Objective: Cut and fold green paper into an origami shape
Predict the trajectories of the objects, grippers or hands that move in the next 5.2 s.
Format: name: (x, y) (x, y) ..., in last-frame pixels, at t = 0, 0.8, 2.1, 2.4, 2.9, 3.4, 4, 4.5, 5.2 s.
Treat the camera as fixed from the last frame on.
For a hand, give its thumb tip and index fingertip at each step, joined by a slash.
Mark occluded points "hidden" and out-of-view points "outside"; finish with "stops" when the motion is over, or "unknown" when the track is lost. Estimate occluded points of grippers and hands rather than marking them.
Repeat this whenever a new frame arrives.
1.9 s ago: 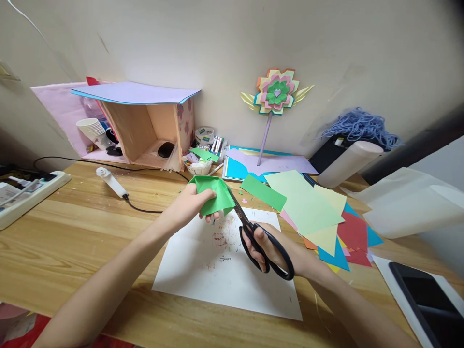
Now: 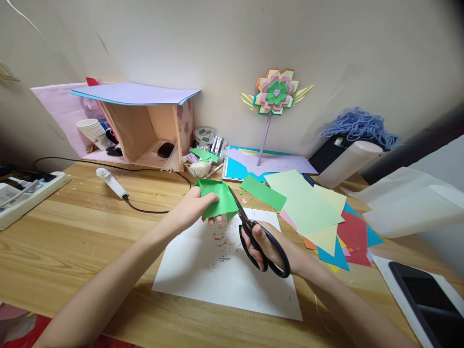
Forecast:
creased green origami paper: (219, 198) (219, 198) (221, 194) (220, 190) (221, 193) (220, 191) (221, 192) (219, 189) (219, 189)
black-handled scissors: (247, 225) (248, 224) (251, 221) (253, 221) stops
left hand: (218, 199)/(219, 212) (218, 199)/(219, 211) (225, 198)/(225, 208) (227, 196)/(224, 204) (228, 196)/(225, 202) (226, 197)/(221, 204) (226, 197)/(221, 204) (222, 195)/(215, 206) (221, 195)/(212, 207)
right hand: (254, 225)/(250, 247) (250, 228)/(251, 244) (263, 224)/(250, 245) (270, 221)/(251, 245) (271, 223)/(254, 245) (265, 224)/(254, 243) (269, 225)/(254, 244) (264, 226)/(256, 243) (267, 226)/(254, 244)

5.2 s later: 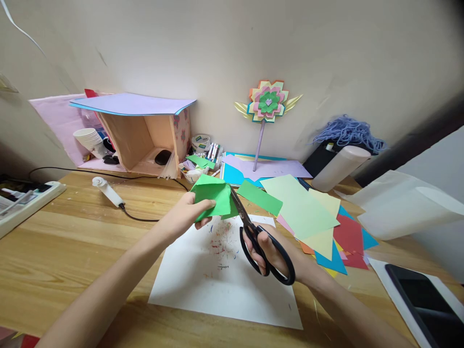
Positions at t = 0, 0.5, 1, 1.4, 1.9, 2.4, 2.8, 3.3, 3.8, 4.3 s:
creased green origami paper: (215, 196) (214, 195) (215, 196) (214, 196) (214, 195) (215, 194) (204, 184) (208, 217) (211, 245) (203, 247)
black-handled scissors: (249, 226) (249, 227) (249, 226) (249, 226) (250, 226) (249, 228) (281, 205) (287, 211) (276, 209) (278, 213)
left hand: (217, 202)/(208, 214) (218, 203)/(207, 215) (218, 203)/(209, 214) (217, 204)/(207, 215) (216, 202)/(205, 215) (216, 198)/(202, 208) (201, 193)/(198, 196) unknown
right hand: (262, 233)/(250, 251) (260, 234)/(252, 251) (263, 233)/(251, 251) (261, 234)/(252, 252) (260, 234)/(251, 251) (265, 233)/(249, 254) (279, 208)/(281, 230) (284, 214)/(294, 219) (270, 215)/(275, 213) (219, 257)/(209, 236)

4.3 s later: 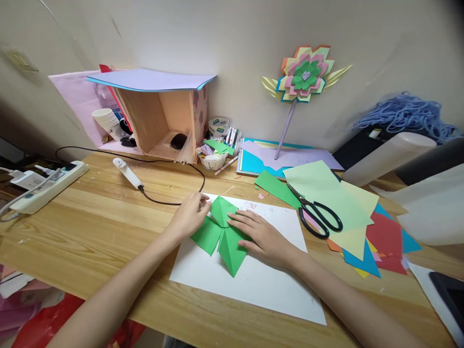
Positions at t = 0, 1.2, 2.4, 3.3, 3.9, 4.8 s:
creased green origami paper: (221, 233) (223, 218) (230, 221) (230, 225) (232, 222) (230, 229)
left hand: (211, 205)/(210, 202) (217, 199)/(222, 211) (225, 223)/(216, 223) (233, 223)/(225, 226) (226, 229)/(227, 224) (229, 223)/(229, 225)
right hand: (239, 244)/(227, 222) (241, 219)/(238, 221) (241, 218)/(245, 220) (240, 220)/(239, 218) (237, 224)/(239, 220) (242, 221)/(238, 227)

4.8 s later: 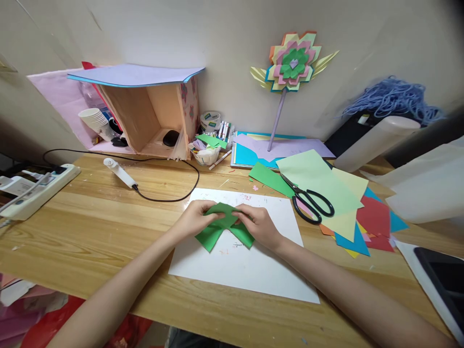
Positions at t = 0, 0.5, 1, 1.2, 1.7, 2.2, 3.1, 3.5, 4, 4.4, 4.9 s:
creased green origami paper: (225, 221) (224, 222) (225, 211) (227, 210) (220, 209) (219, 208) (218, 206) stops
left hand: (224, 215)/(224, 217) (223, 210)/(217, 219) (223, 206)/(218, 193) (227, 214)/(220, 199) (243, 240)/(236, 234) (236, 227)/(235, 231) (236, 222)/(229, 225) stops
right hand: (236, 213)/(233, 218) (235, 214)/(233, 223) (248, 223)/(246, 212) (251, 234)/(247, 225) (255, 224)/(248, 220) (252, 224)/(249, 224) (249, 218)/(252, 219) (250, 218)/(253, 219) stops

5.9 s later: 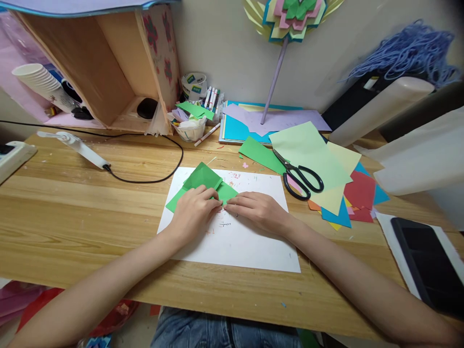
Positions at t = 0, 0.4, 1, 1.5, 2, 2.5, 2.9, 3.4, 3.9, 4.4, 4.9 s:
creased green origami paper: (203, 184) (203, 184) (204, 187) (206, 186) (212, 187) (219, 190) (231, 185) (227, 188) (221, 187) stops
left hand: (220, 205)/(220, 207) (217, 206)/(220, 209) (220, 207)/(216, 212) (218, 208)/(219, 211) (218, 211)/(221, 213) (226, 216)/(226, 214) (217, 199)/(216, 204) (216, 200)/(213, 199) (206, 207)/(205, 209) (211, 218)/(205, 213) (212, 213)/(205, 213)
right hand: (238, 211)/(226, 211) (242, 206)/(230, 209) (252, 191)/(244, 195) (230, 180)/(221, 177) (234, 185)/(234, 187) (236, 194)/(239, 198) (241, 193)/(243, 192) (232, 214)/(226, 212) (227, 214)/(223, 213) (224, 203)/(222, 204) (224, 204)/(223, 204)

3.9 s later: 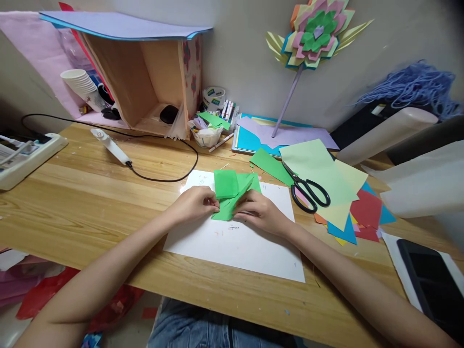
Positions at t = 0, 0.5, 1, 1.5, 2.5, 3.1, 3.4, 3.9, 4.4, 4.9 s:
left hand: (218, 209)/(216, 210) (222, 218)/(216, 214) (223, 215)/(215, 214) (224, 210)/(214, 215) (219, 213)/(210, 214) (220, 218)/(213, 213) (220, 219)/(213, 214) (219, 219)/(212, 213) (212, 218)/(213, 214) (226, 216)/(213, 214)
right hand: (237, 216)/(233, 216) (235, 207)/(233, 207) (235, 207)/(234, 207) (234, 206)/(236, 206) (233, 206)/(235, 208) (234, 206)/(235, 208) (234, 206)/(234, 208) (234, 206)/(234, 208) (228, 213)/(231, 208) (229, 212)/(232, 208)

